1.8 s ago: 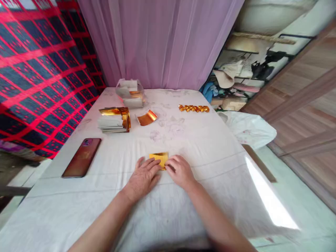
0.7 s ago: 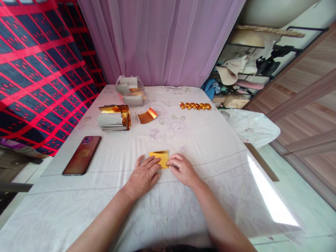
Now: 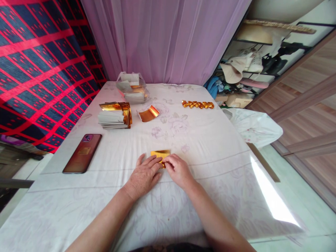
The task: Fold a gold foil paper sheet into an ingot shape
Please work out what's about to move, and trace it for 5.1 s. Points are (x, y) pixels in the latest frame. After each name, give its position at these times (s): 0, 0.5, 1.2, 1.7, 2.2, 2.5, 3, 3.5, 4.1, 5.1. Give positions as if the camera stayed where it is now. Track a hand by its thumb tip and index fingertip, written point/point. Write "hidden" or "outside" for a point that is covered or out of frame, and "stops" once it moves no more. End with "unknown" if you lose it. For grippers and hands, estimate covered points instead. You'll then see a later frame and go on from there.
left hand: (159, 173)/(163, 167) (156, 172)/(158, 170) (147, 171)/(153, 169) (147, 171)/(151, 169) (147, 172)/(151, 168) (148, 171)/(154, 166) (148, 172)/(154, 166) (147, 174)/(155, 171) (143, 174)/(152, 171) (147, 175)/(155, 170)
right hand: (167, 163)/(162, 164) (166, 166)/(162, 166) (162, 166)/(162, 167) (158, 166)/(161, 167) (155, 167)/(160, 166) (156, 167)/(160, 166) (164, 167)/(160, 165) (162, 167)/(161, 167) (169, 167)/(162, 168) (161, 166)/(161, 167)

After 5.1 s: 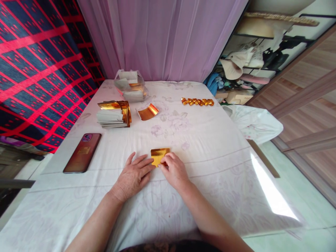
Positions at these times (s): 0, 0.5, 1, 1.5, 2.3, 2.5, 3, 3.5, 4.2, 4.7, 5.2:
left hand: (147, 173)/(155, 168) (147, 173)/(155, 169) (147, 171)/(154, 168) (150, 170)/(154, 165) (154, 164)/(155, 164) (154, 164)/(155, 164) (154, 163)/(156, 163) (154, 163)/(154, 164) (153, 159)/(152, 162) (154, 158)/(151, 163) (153, 159)/(150, 164)
right hand: (161, 164)/(161, 165) (173, 164)/(171, 165) (172, 164)/(167, 162) (167, 167)/(164, 164) (167, 165)/(164, 165) (167, 166)/(164, 164) (167, 164)/(163, 164) (169, 162)/(166, 163) (170, 158)/(171, 162) stops

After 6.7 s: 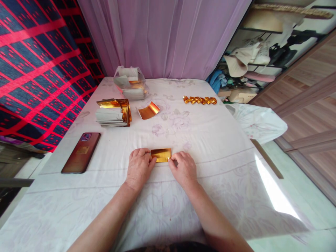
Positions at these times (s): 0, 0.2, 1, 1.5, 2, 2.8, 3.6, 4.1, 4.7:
left hand: (154, 158)/(151, 164) (154, 158)/(151, 163) (154, 158)/(151, 163) (154, 158)/(151, 163) (152, 161)/(149, 163) (167, 179)/(164, 166) stops

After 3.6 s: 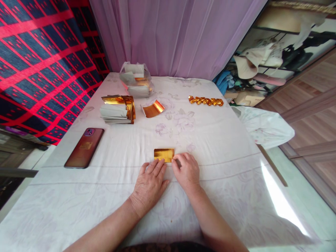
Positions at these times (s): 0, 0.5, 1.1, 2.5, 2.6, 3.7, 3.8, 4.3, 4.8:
left hand: (168, 178)/(166, 166) (167, 178)/(166, 166) (168, 179)/(167, 165) (166, 176)/(167, 163) (167, 177)/(166, 163) (165, 177)/(164, 164) (164, 177)/(164, 164) (159, 176)/(159, 164) (156, 175)/(157, 164)
right hand: (175, 159)/(173, 160) (175, 159)/(173, 160) (171, 159)/(173, 160) (176, 157)/(171, 154) (173, 158)/(168, 156) (169, 161)/(165, 161) stops

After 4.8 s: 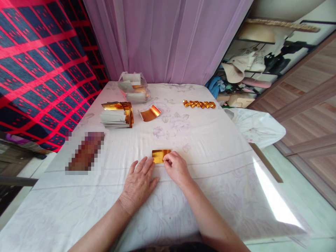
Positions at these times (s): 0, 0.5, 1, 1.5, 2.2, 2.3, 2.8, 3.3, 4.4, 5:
left hand: (155, 176)/(156, 165) (157, 174)/(157, 166) (156, 173)/(158, 164) (156, 174)/(158, 165) (158, 174)/(157, 163) (159, 174)/(158, 163) (164, 177)/(162, 163) (158, 176)/(157, 164) (154, 168)/(154, 166) (154, 169)/(155, 168)
right hand: (167, 162)/(163, 162) (162, 161)/(163, 162) (161, 161)/(162, 162) (165, 161)/(164, 162) (179, 158)/(177, 158) (174, 156)/(171, 157) (168, 159)/(166, 161) (169, 159)/(167, 161) (170, 160)/(167, 161) (163, 160)/(166, 162)

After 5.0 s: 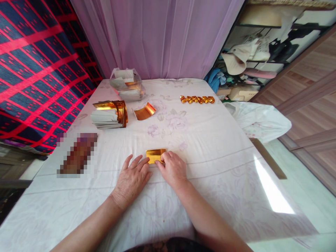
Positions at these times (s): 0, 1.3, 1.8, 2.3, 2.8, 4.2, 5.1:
left hand: (148, 170)/(149, 168) (147, 164)/(145, 157) (146, 163)/(146, 160) (146, 163)/(147, 164) (144, 163)/(147, 161) (145, 164)/(147, 161) (151, 168)/(154, 164)
right hand: (158, 161)/(161, 162) (168, 159)/(167, 156) (169, 160)/(167, 156) (169, 160)/(168, 159) (169, 160)/(167, 160) (168, 157)/(167, 159) (168, 158)/(166, 159)

